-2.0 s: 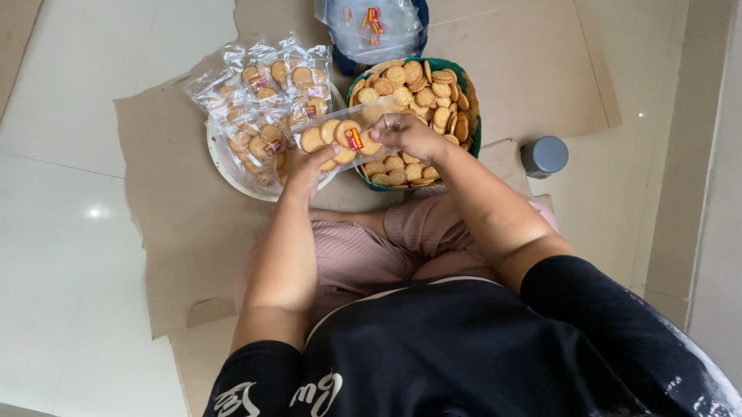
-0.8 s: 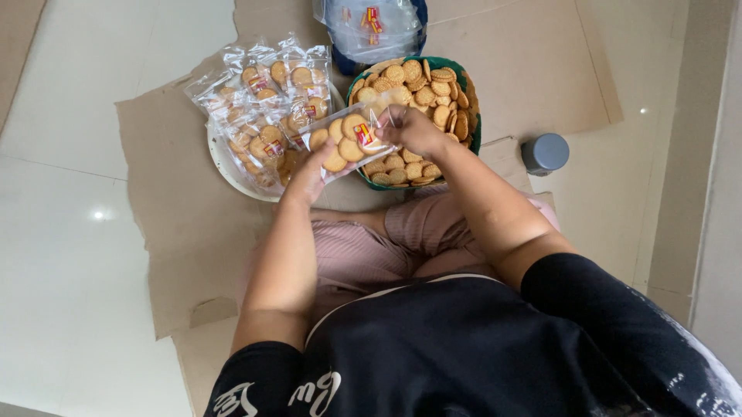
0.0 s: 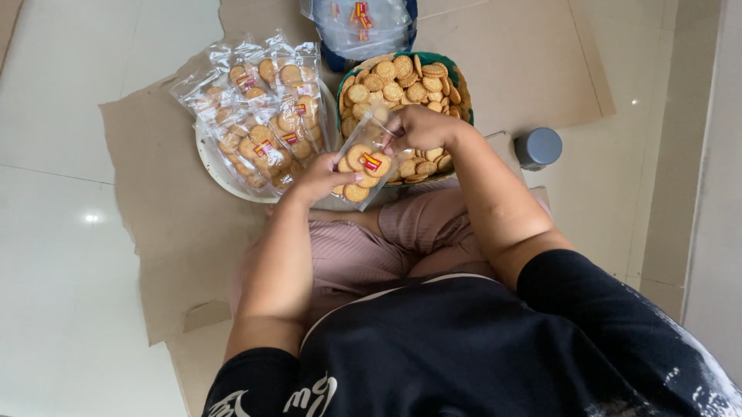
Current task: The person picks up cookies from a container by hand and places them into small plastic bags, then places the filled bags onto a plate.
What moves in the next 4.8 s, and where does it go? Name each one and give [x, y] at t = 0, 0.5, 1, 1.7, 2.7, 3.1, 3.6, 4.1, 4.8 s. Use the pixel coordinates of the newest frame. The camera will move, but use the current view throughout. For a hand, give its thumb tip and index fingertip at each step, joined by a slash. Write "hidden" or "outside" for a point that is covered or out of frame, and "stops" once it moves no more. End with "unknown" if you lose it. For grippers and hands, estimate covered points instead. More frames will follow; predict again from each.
clear plastic bag of cookies: [366, 164] [354, 145] [329, 134] [341, 144] [362, 158] [363, 165] [371, 165] [343, 149] [342, 154]
round golden cookie: hidden hidden hidden [405, 106] [375, 123] [374, 151] [368, 149] [331, 133] [329, 135]
left hand: [361, 184]/[358, 169] [351, 162]/[350, 144] [332, 146]/[325, 134] [351, 158]/[339, 133] [367, 178]/[366, 149] [366, 183]/[365, 164] [380, 173]/[372, 172] [342, 143]/[340, 136] [341, 146]/[338, 137]
right hand: [388, 158]/[387, 150] [385, 105]/[380, 93] [400, 115]/[404, 99] [399, 114]/[405, 106] [376, 125]/[374, 115] [385, 155]/[376, 139] [372, 151]/[374, 137] [416, 126]/[423, 121] [424, 125]/[425, 119]

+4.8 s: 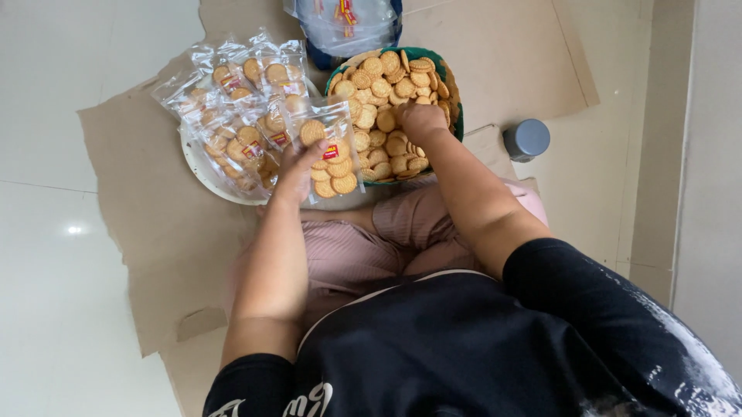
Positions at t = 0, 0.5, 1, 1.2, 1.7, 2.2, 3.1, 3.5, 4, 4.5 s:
clear plastic bag of cookies: [327, 152] [325, 150] [337, 163] [340, 167] [346, 172] stops
round golden cookie: [313, 133] [312, 133] [331, 145] [336, 149] [346, 156] [348, 159] [351, 164] [345, 155] stops
round pale golden cookie: hidden hidden [385, 100] [371, 105] [371, 140] hidden hidden hidden [362, 144] [367, 162]
left hand: [326, 144]/[323, 135] [326, 142]/[325, 135] [345, 159]/[341, 162] [343, 163]/[341, 162] [357, 177]/[349, 175] [353, 176]/[350, 167] [356, 178]/[352, 152] stops
right hand: [409, 120]/[410, 113] [404, 115]/[406, 114] [395, 107]/[395, 96] [389, 107]/[384, 90] [380, 141]/[371, 131] [365, 164]/[371, 159] [360, 156]/[370, 157] [359, 141]/[357, 126] [364, 154]/[358, 135] [371, 156]/[373, 147]

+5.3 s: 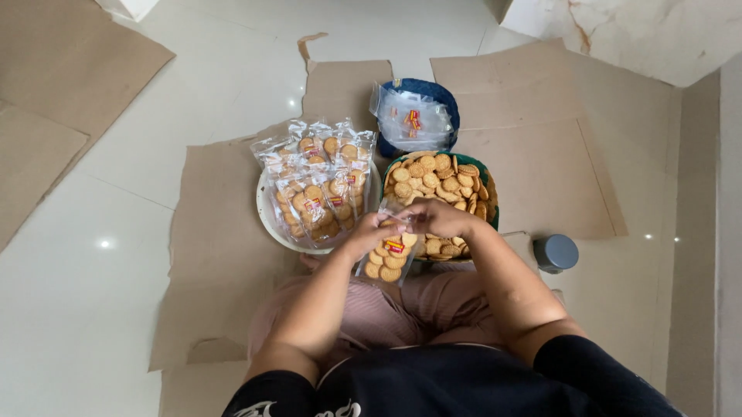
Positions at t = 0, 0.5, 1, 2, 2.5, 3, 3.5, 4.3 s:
clear plastic bag of cookies: [392, 243] [400, 233] [412, 230] [419, 224] [416, 226] [410, 225] stops
left hand: [402, 232]/[400, 225] [403, 202]/[403, 201] [402, 206]/[400, 203] [398, 205]/[395, 204] [395, 207]/[392, 209] [394, 204]/[389, 208] [401, 205]/[399, 204] [394, 206]/[390, 207]
right hand: [407, 234]/[397, 220] [402, 206]/[407, 204] [403, 205]/[408, 202] [413, 195]/[417, 198] [421, 189]/[421, 201] [417, 191]/[415, 200] [405, 204]/[410, 204] [410, 201]/[418, 199]

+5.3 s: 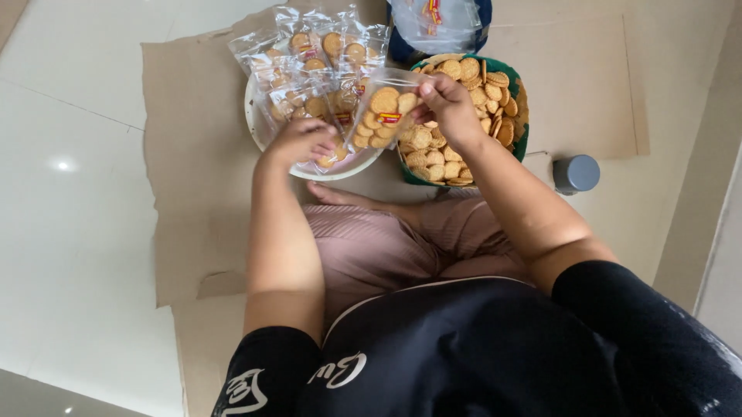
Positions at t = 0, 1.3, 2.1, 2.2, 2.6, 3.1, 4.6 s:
clear plastic bag of cookies: [385, 112] [350, 100] [349, 103] [349, 103] [359, 104] [358, 103] [371, 101]
clear plastic bag with red label: hidden hidden outside outside outside outside [414, 120]
sealed clear bag of cookies: [311, 119] [305, 104] [305, 109] [305, 107] [304, 107] [313, 110] [313, 110]
left hand: [331, 132]/[333, 134] [330, 158]/[320, 156] [343, 145]/[328, 141] [348, 145]/[327, 130] [353, 141]/[334, 103] [353, 143]/[333, 103] [411, 106]/[387, 78]
right hand: [426, 87]/[420, 92] [354, 144]/[343, 140] [400, 30]/[410, 14] [393, 21]/[403, 13] [398, 16]/[413, 14] [396, 13]/[406, 7] [407, 116]/[410, 107]

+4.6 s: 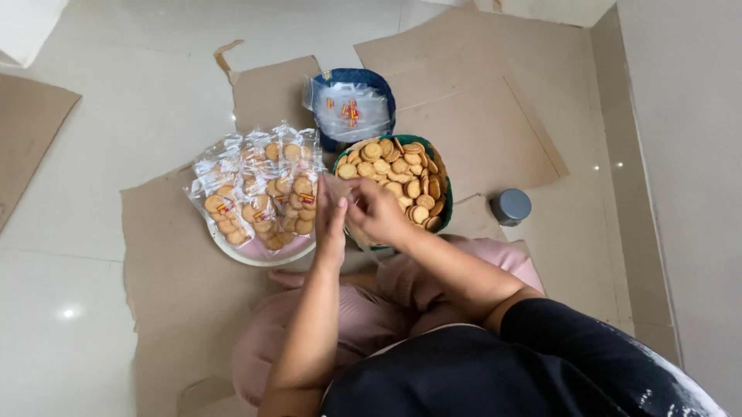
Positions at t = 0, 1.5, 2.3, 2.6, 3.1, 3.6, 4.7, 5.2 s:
clear plastic bag with red label: [348, 211] [344, 250] [339, 251] [343, 245] [343, 242] [345, 229] [345, 209] [339, 219]
left hand: [346, 198]/[323, 176] [328, 204]/[359, 209] [330, 213]/[361, 194] [319, 205]/[351, 188] [314, 203]/[345, 188] [302, 193]/[338, 174] [298, 174]/[338, 149] [304, 184]/[345, 163]
right hand: [346, 205]/[346, 198] [353, 206]/[360, 203] [442, 200]/[432, 193] [425, 285]/[406, 284] [472, 268]/[459, 266] [524, 262]/[515, 259] [538, 242]/[537, 235] [429, 179]/[425, 173]

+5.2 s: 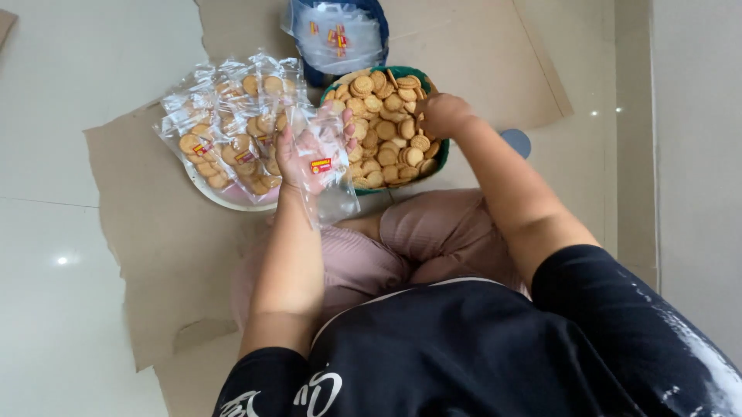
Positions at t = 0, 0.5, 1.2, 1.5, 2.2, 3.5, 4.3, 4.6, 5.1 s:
clear plastic bag with red label: [322, 166] [318, 168] [332, 184] [347, 175] [331, 137] [349, 153] [350, 169] [357, 181] [352, 172]
round golden cookie: hidden hidden [354, 127] [356, 155] [334, 118] [359, 146] [353, 166] [364, 185] [352, 181]
round golden cookie: hidden hidden hidden hidden hidden [360, 119] [342, 156] [354, 182] [348, 178]
left hand: [282, 126]/[329, 102] [278, 123]/[332, 106] [316, 136]/[378, 140] [316, 127]/[357, 122] [332, 142]/[321, 132] [348, 161]/[346, 148] [353, 164]/[350, 149] [366, 172]/[363, 164] [354, 174]/[349, 141]
right hand: [422, 124]/[419, 116] [419, 121]/[419, 119] [368, 126]/[368, 114] [355, 143]/[362, 139] [387, 134]/[396, 125] [366, 116]/[370, 107] [378, 156]/[364, 151] [382, 183]/[370, 171] [369, 165]/[370, 165]

